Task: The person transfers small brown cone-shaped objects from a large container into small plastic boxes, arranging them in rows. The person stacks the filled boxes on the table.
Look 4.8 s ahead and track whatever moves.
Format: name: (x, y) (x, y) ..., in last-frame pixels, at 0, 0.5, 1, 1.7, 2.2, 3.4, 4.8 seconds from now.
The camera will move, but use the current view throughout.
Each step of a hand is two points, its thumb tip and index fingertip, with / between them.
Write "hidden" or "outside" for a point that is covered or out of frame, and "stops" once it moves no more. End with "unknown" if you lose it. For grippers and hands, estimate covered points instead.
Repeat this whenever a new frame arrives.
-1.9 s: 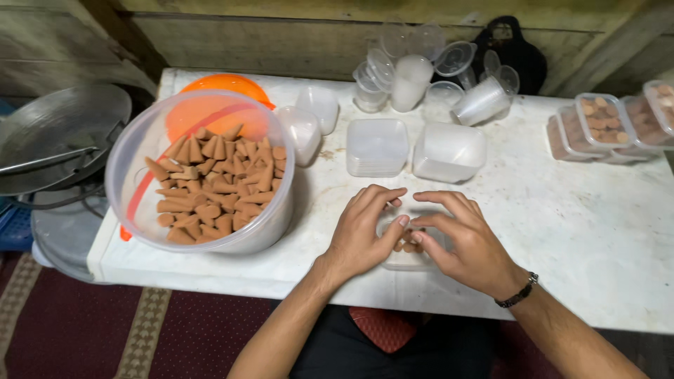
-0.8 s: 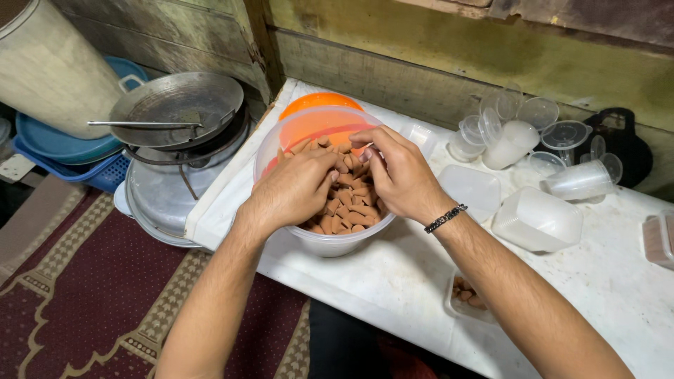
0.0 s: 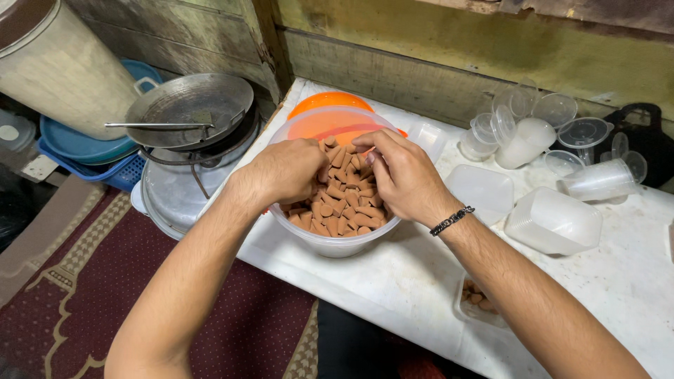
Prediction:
small brown cone: hidden hidden hidden (385, 182) (532, 286) hidden hidden
left hand: (313, 188)/(319, 182) (325, 215)/(334, 203) (328, 214)/(330, 202) (380, 191)/(387, 177) (528, 288)/(537, 278) (468, 268)/(475, 270) (407, 230)/(418, 223)
right hand: (375, 154)/(357, 148) (374, 155)/(358, 147) (372, 155)/(359, 148) (438, 165)/(426, 155) (543, 308)/(528, 295) (469, 303)/(477, 313) (435, 220)/(423, 209)

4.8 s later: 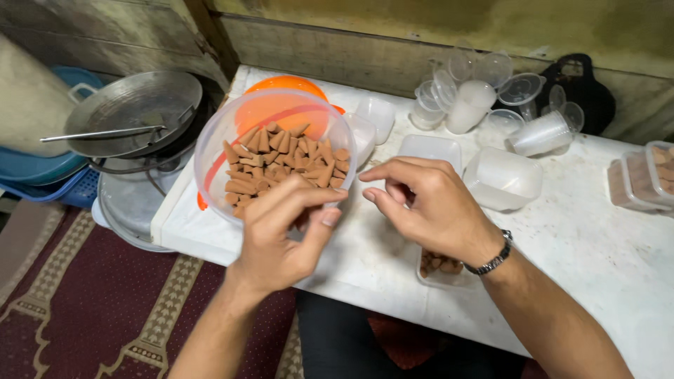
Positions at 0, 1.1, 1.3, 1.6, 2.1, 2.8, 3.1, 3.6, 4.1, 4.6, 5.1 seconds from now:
small brown cone: hidden hidden hidden hidden hidden (434, 212) (492, 259) (464, 271) (440, 276) stops
left hand: (338, 205)/(348, 197) (265, 146)/(261, 142) (270, 145)/(265, 139) (279, 148)/(273, 132) (277, 145)/(269, 133) (419, 224)/(426, 207) (483, 262)/(483, 253) (437, 233)/(441, 224) (427, 236)/(437, 234) stops
right hand: (373, 191)/(360, 182) (301, 145)/(290, 136) (301, 145)/(290, 136) (302, 147)/(291, 137) (300, 145)/(289, 135) (461, 206)/(458, 195) (515, 268)/(510, 260) (483, 280)/(478, 273) (449, 280)/(448, 276) (448, 275)/(447, 271) (454, 272)/(452, 269)

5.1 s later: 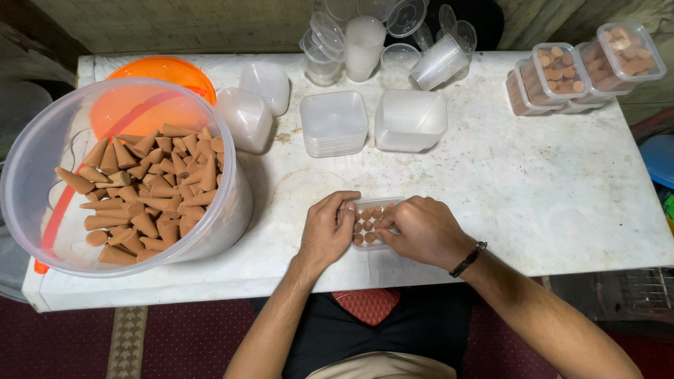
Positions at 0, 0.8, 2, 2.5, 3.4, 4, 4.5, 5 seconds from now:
left hand: (349, 204)/(359, 197) (350, 204)/(360, 197) (110, 206)/(136, 193) (61, 184)/(69, 164) (148, 174)/(143, 167) (153, 157)/(153, 159) (150, 159)/(153, 163) (171, 198)/(153, 179)
right hand: (383, 231)/(382, 228) (379, 234)/(378, 231) (185, 181)/(178, 174) (135, 164)/(122, 160) (151, 154)/(135, 149) (152, 149)/(125, 119) (152, 148)/(124, 117) (252, 152)/(245, 124)

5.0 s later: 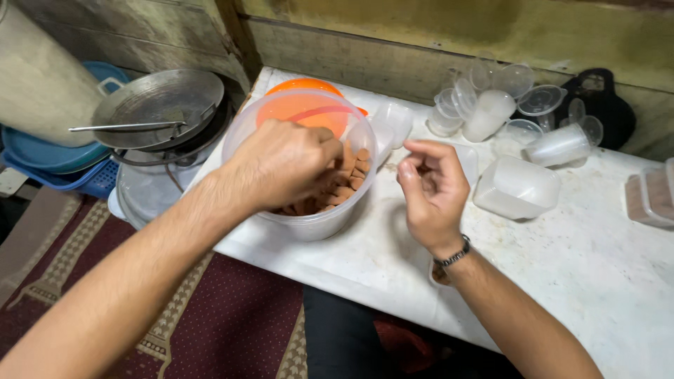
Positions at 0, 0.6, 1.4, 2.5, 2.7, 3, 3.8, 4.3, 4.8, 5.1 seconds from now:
small brown cone: hidden (501, 266) (463, 282) stops
left hand: (327, 178)/(322, 160) (494, 267)/(476, 263) (443, 241)/(447, 234) (443, 241)/(448, 236) (443, 239)/(448, 232) (443, 242)/(449, 234) (282, 161)/(287, 153) (277, 167)/(281, 160) (279, 182)/(280, 177) (304, 198)/(302, 187)
right hand: (406, 162)/(408, 141) (507, 276)/(508, 264) (473, 283)/(472, 280) (476, 283)/(476, 282) (482, 282)/(479, 280) (484, 273)/(478, 269) (325, 143)/(307, 136) (328, 146)/(314, 129) stops

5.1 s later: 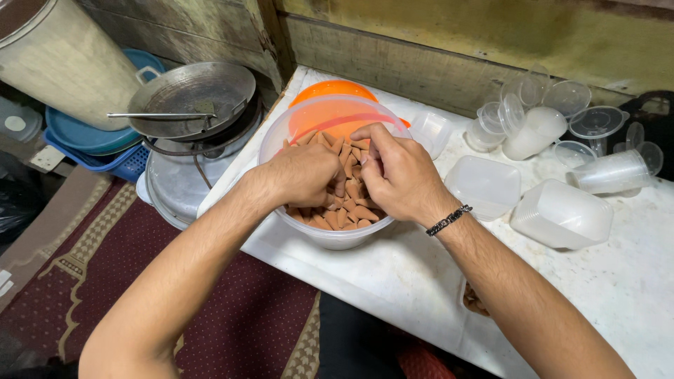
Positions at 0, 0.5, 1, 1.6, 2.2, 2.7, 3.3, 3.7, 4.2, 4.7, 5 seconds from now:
small brown cone: hidden hidden (336, 185) (530, 296) (525, 305) (515, 314) (504, 314) stops
left hand: (335, 208)/(334, 196) (339, 206)/(334, 191) (336, 189)/(334, 172) (515, 306)/(525, 284) (523, 313)/(518, 303) (495, 272)/(500, 254) (494, 270)/(499, 256) (492, 270)/(496, 257) (493, 268)/(499, 254) (492, 289)/(498, 262) (400, 184)/(405, 172)
right hand: (369, 160)/(356, 140) (367, 159)/(356, 143) (373, 161)/(360, 141) (549, 295)/(557, 267) (538, 315)/(532, 294) (529, 319)/(523, 313) (511, 315)/(514, 312) (515, 316)/(517, 316) (526, 311)/(524, 308) (493, 271)/(496, 265) (431, 219)/(433, 208)

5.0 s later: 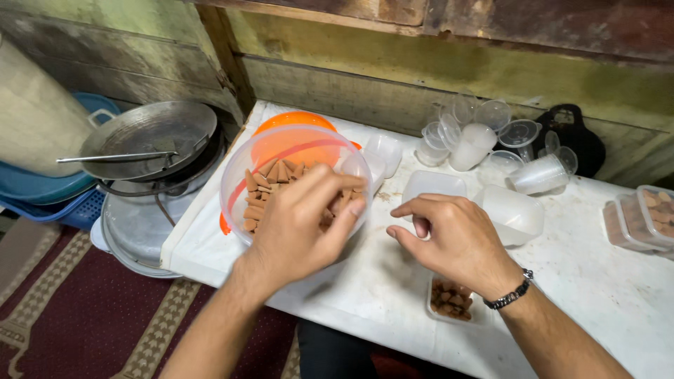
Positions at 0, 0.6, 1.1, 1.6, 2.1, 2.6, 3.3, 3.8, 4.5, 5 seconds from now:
small brown cone: hidden hidden hidden hidden (484, 238) (497, 247) (446, 289) (450, 284) (448, 286) hidden
left hand: (360, 200)/(363, 189) (313, 183)/(312, 179) (347, 204)/(338, 207) (342, 179)/(334, 183) (491, 237)/(488, 226) (481, 258)/(472, 221) (432, 272)/(442, 259) (433, 274)/(445, 262) (436, 281)/(444, 262) (400, 248)/(410, 233)
right hand: (393, 231)/(395, 221) (341, 177)/(328, 166) (364, 165)/(348, 155) (401, 174)/(384, 160) (505, 242)/(485, 239) (510, 259)/(505, 248) (455, 298)/(458, 294) (456, 292)/(458, 288) (461, 291)/(459, 291) (427, 225)/(416, 220)

